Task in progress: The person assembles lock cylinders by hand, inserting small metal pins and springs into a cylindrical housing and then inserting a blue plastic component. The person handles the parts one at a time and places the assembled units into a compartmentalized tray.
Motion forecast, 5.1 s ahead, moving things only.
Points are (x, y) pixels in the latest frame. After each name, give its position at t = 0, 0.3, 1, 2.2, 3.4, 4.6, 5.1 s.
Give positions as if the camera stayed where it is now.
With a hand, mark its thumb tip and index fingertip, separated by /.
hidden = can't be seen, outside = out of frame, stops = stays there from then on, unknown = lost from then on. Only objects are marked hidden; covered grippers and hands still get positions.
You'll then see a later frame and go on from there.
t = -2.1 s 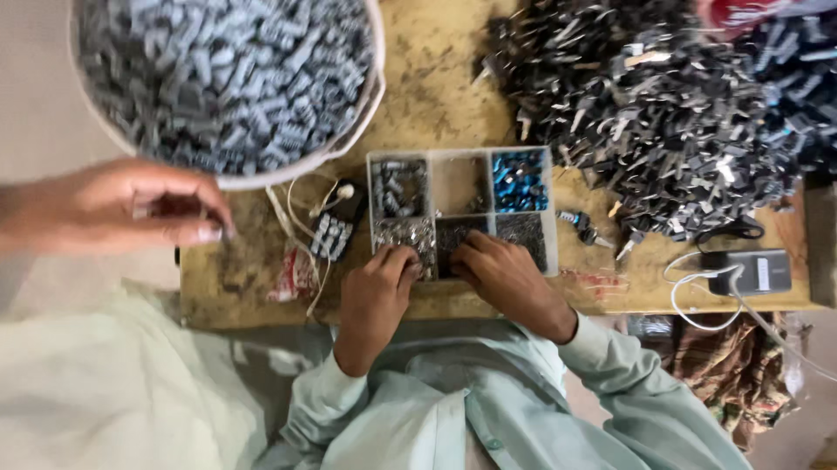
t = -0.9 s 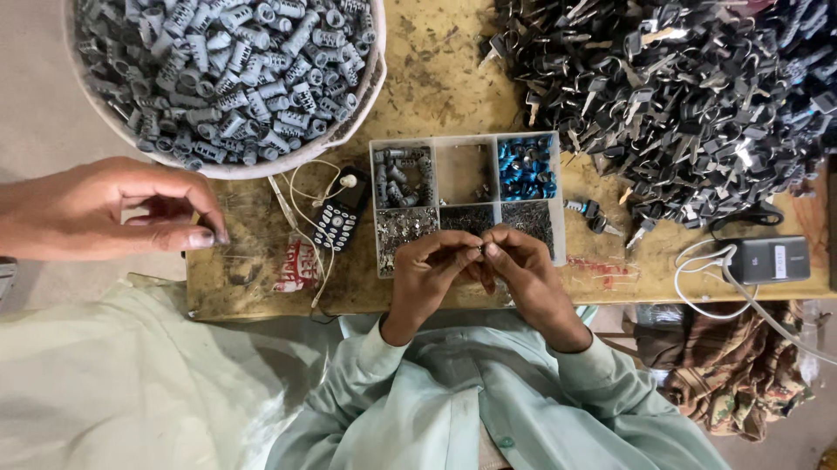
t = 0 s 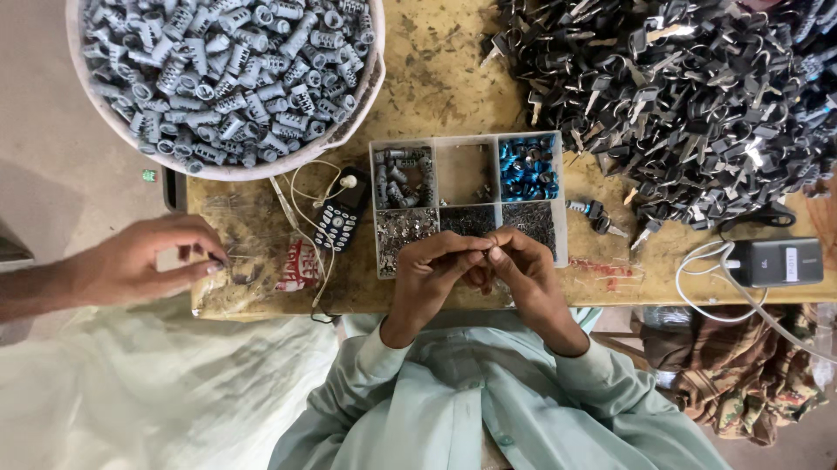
left hand: (479, 254)/(486, 243) (477, 261)/(474, 253) (482, 262)/(482, 254) (479, 269)/(483, 265) (469, 276)/(474, 275) (486, 237)/(482, 236) (493, 254)/(484, 226)
right hand: (493, 252)/(481, 254) (490, 258)/(500, 243) (535, 238)/(537, 228) (500, 270)/(490, 266) (422, 194)/(407, 183) (510, 226)/(494, 211) (492, 236)/(490, 209)

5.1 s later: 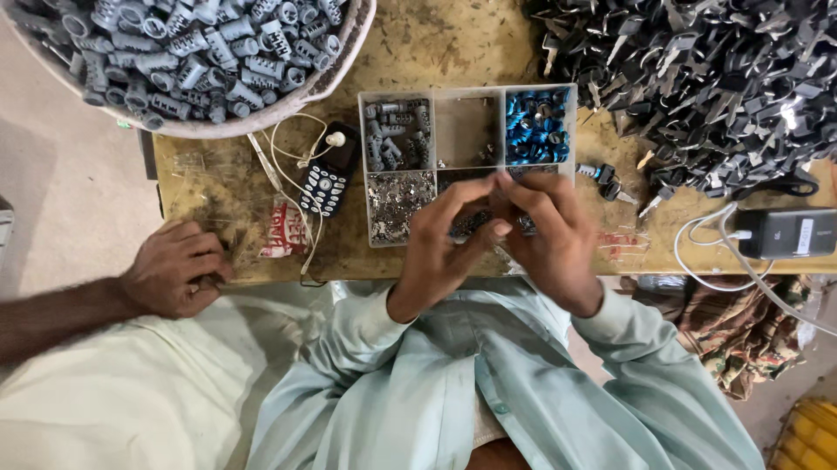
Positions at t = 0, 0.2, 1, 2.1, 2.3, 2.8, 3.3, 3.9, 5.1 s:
black keys with blue-capped lock cylinder: (607, 183) hidden hidden (608, 184) (599, 191) (613, 182) (533, 215) (501, 229) hidden
grey lock cylinder housing: (501, 206) (475, 212) (483, 209) (479, 216) (485, 217) (494, 218) (488, 221) (481, 230) hidden
blue lock cap: hidden hidden (522, 184) (488, 215) (494, 215) (503, 215) (497, 219) (491, 231) hidden
left hand: (495, 228)/(487, 197) (475, 218)/(482, 205) (473, 229)/(487, 208) (488, 223)/(491, 203) (492, 223)/(497, 205) (503, 225)/(508, 201) (488, 225)/(492, 205) (487, 245)/(483, 228) (406, 217)/(407, 199)
right hand: (495, 206)/(494, 178) (521, 163)/(521, 148) (537, 194)/(523, 173) (589, 199)/(591, 176) (603, 199)/(617, 179) (603, 197)/(615, 175) (521, 215)/(548, 200) (490, 255)/(500, 207) (473, 213)/(471, 203)

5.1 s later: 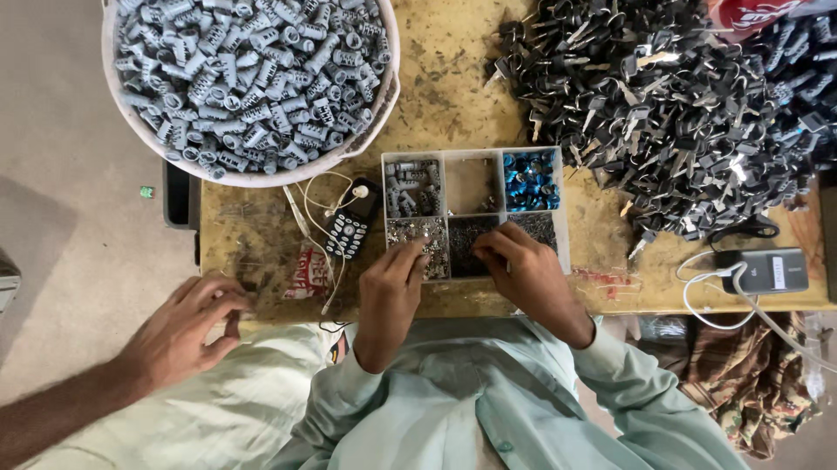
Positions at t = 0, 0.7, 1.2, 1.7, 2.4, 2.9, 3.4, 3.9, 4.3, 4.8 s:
left hand: (424, 257)/(424, 241) (483, 258)/(487, 247) (474, 256)/(473, 241) (479, 257)/(483, 250) (478, 251)/(480, 243) (480, 259)/(488, 249) (481, 266)/(492, 253) (489, 267)/(494, 254) (490, 267)/(500, 253) (488, 265)/(492, 262)
right hand: (482, 254)/(480, 245) (496, 263)/(492, 251) (486, 255)/(483, 248) (495, 255)/(487, 248) (495, 254)/(492, 252) (493, 263)/(493, 257) (504, 261)/(498, 255) (507, 264)/(508, 256) (503, 267)/(504, 262) (506, 262)/(504, 253)

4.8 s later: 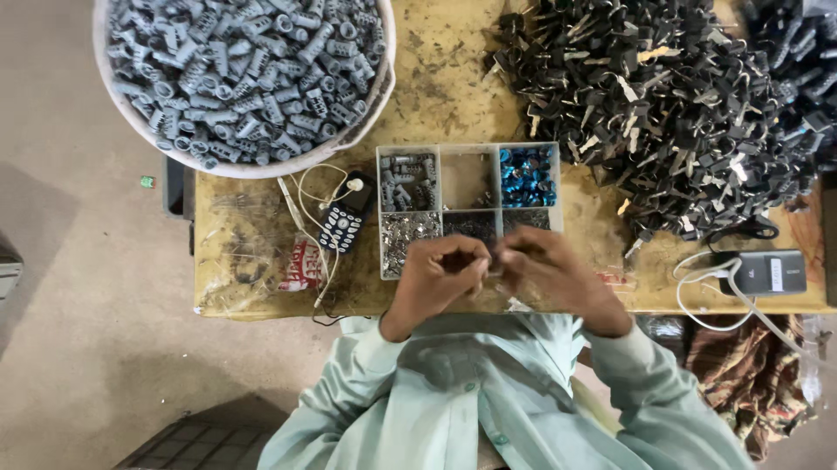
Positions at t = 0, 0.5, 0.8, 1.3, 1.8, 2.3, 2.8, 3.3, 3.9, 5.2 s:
grey lock cylinder housing: hidden hidden hidden hidden hidden hidden hidden (476, 212) (496, 243) (485, 252)
left hand: (482, 262)/(487, 259) (485, 254)/(485, 251) (484, 243)/(492, 240) (481, 250)/(482, 245) (468, 258)/(470, 261) (473, 269)/(475, 270) (474, 271)/(475, 272) (453, 252)/(459, 247) (482, 245)/(480, 249) (480, 254)/(484, 243)
right hand: (500, 259)/(499, 250) (525, 249)/(526, 240) (502, 252)/(506, 245) (499, 257)/(506, 247) (508, 224)/(507, 210) (422, 198)/(422, 180) (442, 190)/(423, 169) (476, 213)/(462, 188) (504, 244)/(506, 221) (511, 163)/(522, 154)

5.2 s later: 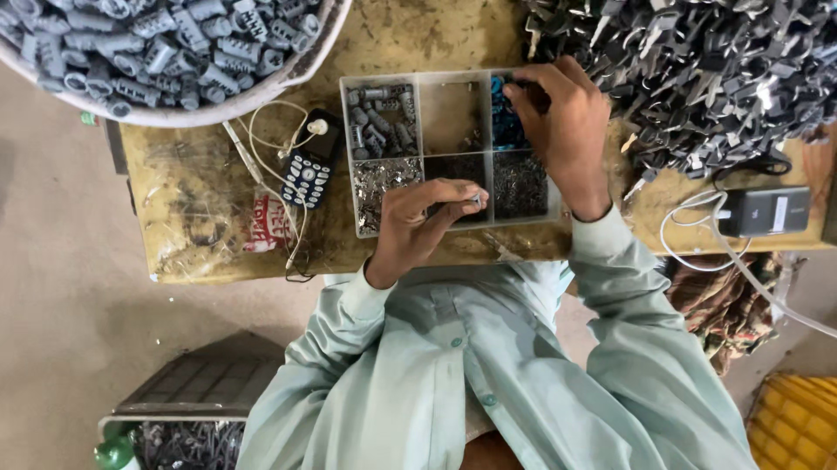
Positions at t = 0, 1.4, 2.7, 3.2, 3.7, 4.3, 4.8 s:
grey lock cylinder housing: (476, 200) (476, 202) (477, 190) (484, 189) (493, 190) (491, 195) (493, 199)
blue lock cap: hidden (482, 199) (482, 188) (488, 188) (498, 189) (497, 194) (500, 198)
black-headed keys: hidden hidden hidden (615, 86) (536, 181) (515, 187) (515, 194)
left hand: (470, 202)/(474, 190) (464, 212)/(477, 186) (477, 188)/(480, 168) (489, 192)/(494, 173) (492, 194)/(506, 173) (490, 203)/(499, 179) (497, 207)/(504, 185)
right hand: (506, 85)/(520, 72) (495, 198)/(499, 171) (590, 120)/(603, 100) (596, 117)/(585, 94) (546, 177)/(536, 174) (513, 187)/(519, 171) (515, 187)/(519, 166)

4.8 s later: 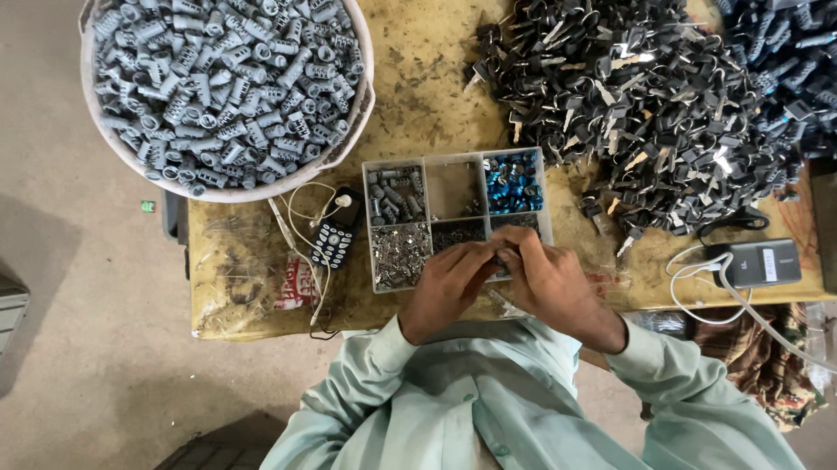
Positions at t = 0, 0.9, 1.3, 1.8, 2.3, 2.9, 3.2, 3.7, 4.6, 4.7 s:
grey lock cylinder housing: (489, 261) (494, 267) (500, 263) hidden hidden hidden (560, 206) stops
blue lock cap: (495, 259) (499, 265) (505, 263) hidden hidden hidden (557, 217) stops
black-headed keys: (506, 255) (507, 260) (512, 255) (501, 263) (495, 262) (563, 219) (565, 226) stops
left hand: (493, 267)/(496, 247) (487, 285)/(492, 260) (490, 287)/(497, 259) (478, 286)/(488, 253) (480, 286)/(483, 269) (409, 265)/(401, 249) (411, 267)/(411, 259) (420, 275)/(410, 267) (449, 253)/(448, 242) (452, 250)/(452, 238)
right hand: (505, 249)/(506, 230) (509, 251)/(506, 240) (509, 251)/(500, 240) (509, 258)/(493, 242) (506, 260)/(488, 237) (580, 216)/(582, 193) (463, 263)/(460, 248) (467, 271)/(460, 251) (479, 255)/(468, 236) (474, 250)/(467, 237)

